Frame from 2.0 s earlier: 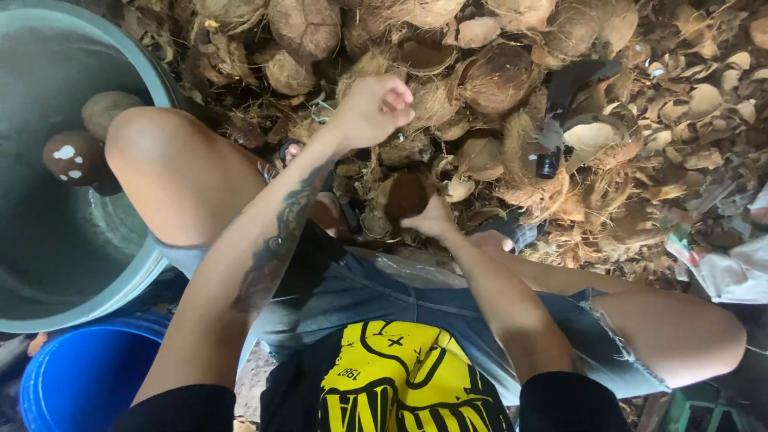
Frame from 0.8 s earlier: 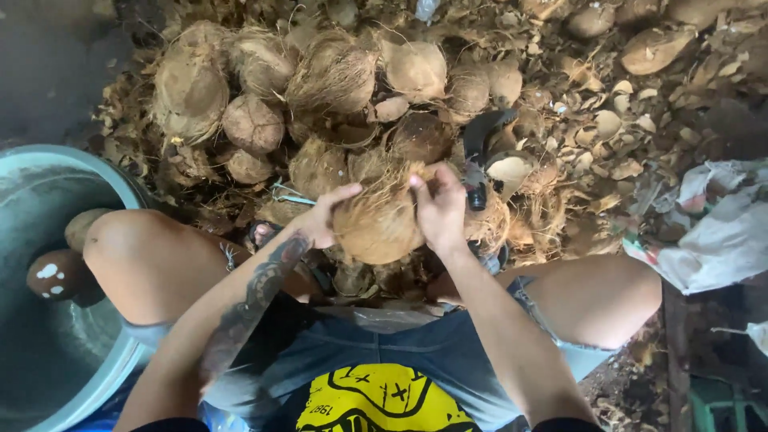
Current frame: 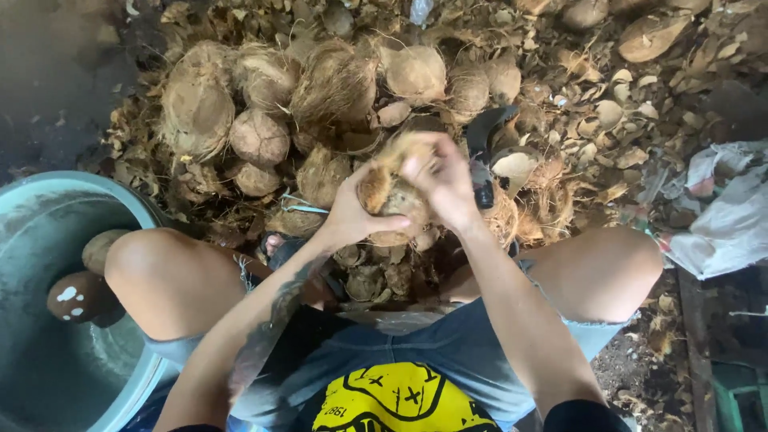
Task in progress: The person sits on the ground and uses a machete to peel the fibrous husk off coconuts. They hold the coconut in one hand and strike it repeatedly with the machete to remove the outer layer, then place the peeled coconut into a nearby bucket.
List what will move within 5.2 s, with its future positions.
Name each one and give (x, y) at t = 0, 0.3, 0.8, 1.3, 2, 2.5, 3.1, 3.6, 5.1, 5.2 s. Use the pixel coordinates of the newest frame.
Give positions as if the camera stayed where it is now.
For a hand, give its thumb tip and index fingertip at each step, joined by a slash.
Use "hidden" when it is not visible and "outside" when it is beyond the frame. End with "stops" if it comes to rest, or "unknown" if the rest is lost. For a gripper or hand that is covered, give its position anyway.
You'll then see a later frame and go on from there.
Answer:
brown coconut: (394, 209) (397, 226) (383, 193) (363, 202) (386, 203) (379, 193) (402, 242) (380, 210) (353, 197) (348, 189)
curved black machete: (480, 146) (480, 146) (480, 146) (480, 146) (480, 146) (480, 146) (480, 146) (480, 146) (471, 214) (467, 212)
tuft of coconut husk: (410, 151) (437, 172) (459, 124) (620, 111) hidden hidden hidden hidden hidden hidden
left hand: (402, 229)/(388, 170) (405, 227)/(399, 194) (350, 176)/(374, 171) (320, 178)/(371, 170) (351, 161)/(376, 162) (378, 178)/(346, 174) (409, 265)/(418, 205) (379, 226)/(367, 163) (320, 171)/(353, 172) (309, 165)/(346, 163)
right hand: (401, 158)/(405, 141) (453, 133)/(439, 172) (468, 127)/(450, 120) (578, 140)/(569, 129) (456, 173)/(453, 167) (388, 198)/(409, 172) (451, 149)/(436, 197) (651, 152)/(614, 170) (446, 253)/(447, 244) (436, 274)/(441, 266)

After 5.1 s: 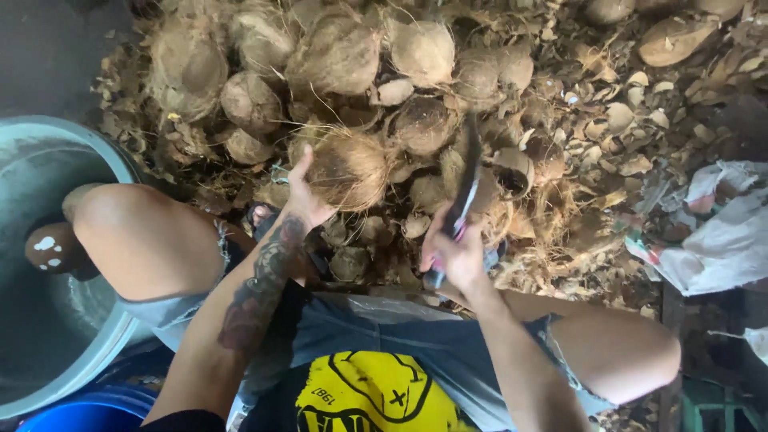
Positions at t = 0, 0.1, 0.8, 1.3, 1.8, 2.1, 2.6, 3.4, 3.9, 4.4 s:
brown coconut: (346, 169) (340, 160) (347, 176) (354, 164) (354, 167) (349, 173) (350, 175) (350, 180) (352, 187) (354, 187)
curved black machete: (463, 199) (459, 196) (529, 306) (485, 212) (443, 231) (395, 219) (498, 311) (482, 262) (527, 257) (442, 235)
left hand: (313, 137)/(348, 143) (301, 129)/(342, 133) (333, 147)/(351, 158) (327, 138)/(352, 148) (328, 139)/(352, 148) (330, 146)/(353, 155) (332, 148)/(352, 160) (322, 152)/(349, 160) (325, 154)/(352, 163) (319, 149)/(350, 155)
right hand: (433, 236)/(434, 227) (419, 257)/(425, 249) (404, 286)/(405, 292) (420, 271)/(421, 269) (418, 267)/(416, 269) (404, 264)/(407, 264) (408, 284)/(409, 284) (404, 273)/(399, 271) (424, 279)/(429, 286) (406, 278)/(406, 286)

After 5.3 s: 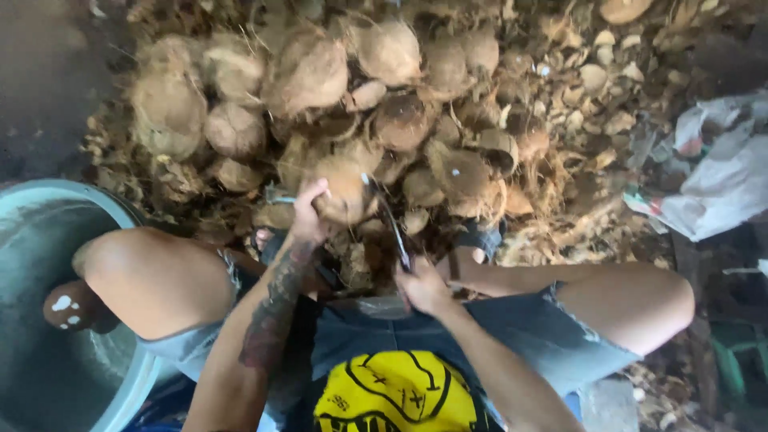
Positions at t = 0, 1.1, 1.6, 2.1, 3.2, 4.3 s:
curved black machete: (395, 234) (450, 209) (409, 240) (408, 245) (403, 245) (433, 275)
left hand: (317, 159)/(321, 186) (302, 157)/(326, 165) (296, 167)/(334, 161) (293, 165)/(330, 160) (297, 162)/(333, 169) (317, 175)/(337, 175)
right hand: (398, 276)/(400, 288) (421, 260)/(421, 271) (405, 277)/(406, 285) (400, 273)/(400, 281) (400, 275)/(402, 282) (405, 275)/(411, 282)

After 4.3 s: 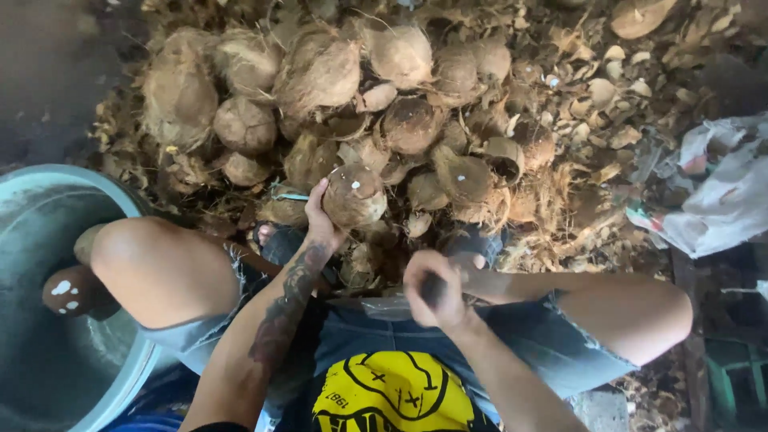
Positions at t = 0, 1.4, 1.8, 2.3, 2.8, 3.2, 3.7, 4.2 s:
brown coconut: (355, 197) (352, 193) (351, 200) (345, 193) (344, 193) (346, 187) (343, 193) (338, 190)
curved black machete: (437, 281) (423, 241) (401, 248) (422, 259) (521, 321) (438, 237) (417, 226) (399, 242)
left hand: (326, 177)/(345, 177) (311, 172)/(346, 169) (327, 173)/(345, 175) (312, 170)/(338, 171) (315, 170)/(338, 173) (316, 169)/(337, 169) (319, 166)/(344, 171) (305, 172)/(335, 177)
right hand: (409, 280)/(414, 288) (411, 278)/(409, 286) (418, 283)/(424, 292) (399, 270)/(399, 277) (414, 280)/(417, 286) (407, 298)/(411, 301) (412, 276)/(414, 291) (398, 290)/(397, 291)

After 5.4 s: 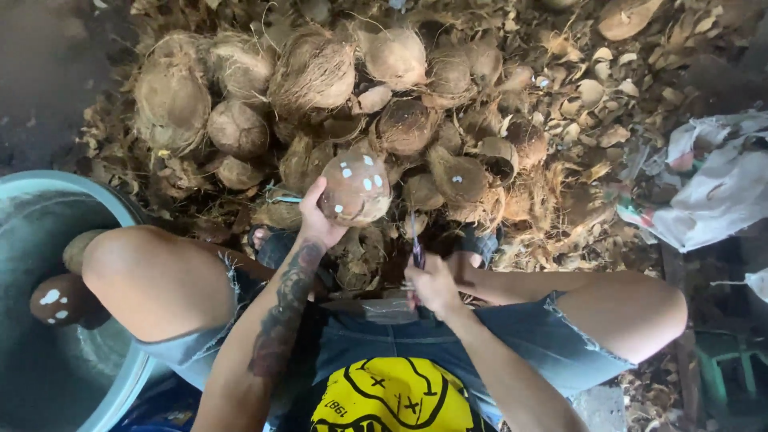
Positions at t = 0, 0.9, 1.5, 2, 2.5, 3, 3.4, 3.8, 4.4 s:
brown coconut: (355, 190) (357, 190) (344, 195) (354, 202) (331, 190) (353, 199) (349, 205) (353, 200) (342, 183)
curved black machete: (416, 242) (395, 238) (586, 187) (439, 223) (423, 251) (396, 249) (555, 306) (424, 230) (414, 253)
left hand: (325, 166)/(349, 164) (338, 167)/(350, 167) (320, 166)/(342, 173) (333, 165)/(356, 171) (297, 158)/(331, 157) (327, 170)/(344, 173) (328, 175)/(347, 181) (318, 165)/(351, 164) (307, 161)/(338, 164)
right hand: (408, 275)/(408, 278) (388, 293)/(388, 293) (449, 270)/(462, 265) (418, 267)/(420, 275) (414, 280)/(413, 289) (396, 282)/(400, 293) (431, 285)/(431, 293) (413, 278)/(414, 290) (401, 279)/(400, 286)

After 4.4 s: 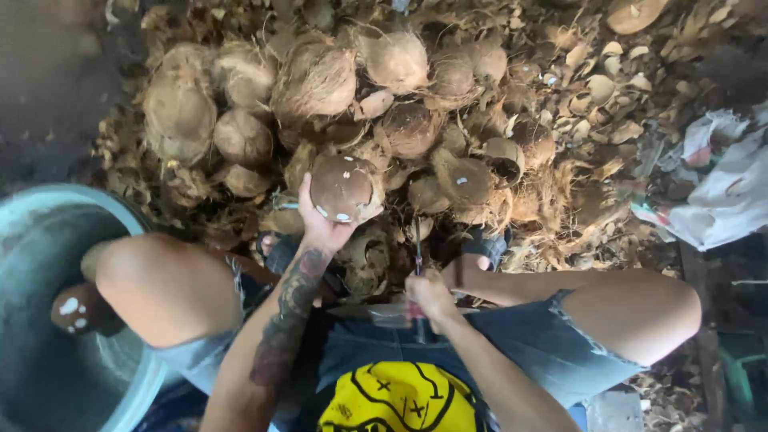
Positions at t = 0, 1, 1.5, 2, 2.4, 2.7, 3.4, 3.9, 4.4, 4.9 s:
brown coconut: (344, 190) (352, 204) (345, 189) (355, 185) (350, 195) (346, 201) (344, 194) (346, 193) (349, 194) (358, 200)
curved black machete: (419, 258) (538, 349) (571, 308) (462, 221) (424, 258) (518, 243) (479, 220) (384, 239) (388, 241) (418, 218)
left hand: (309, 169)/(341, 171) (327, 178)/(346, 183) (311, 167)/(335, 168) (314, 162)/(346, 160) (314, 172)/(339, 167) (321, 176)/(339, 179) (309, 172)/(337, 172) (316, 167)/(344, 170) (315, 166)/(343, 167) (326, 170)/(357, 171)
right hand: (406, 285)/(406, 292) (416, 286)/(416, 287) (428, 282)/(433, 289) (427, 273)/(423, 274) (405, 294)/(406, 307) (434, 273)/(436, 283) (429, 261)/(430, 264) (397, 274)/(399, 258) (397, 267)/(399, 256) (412, 252)/(411, 248)

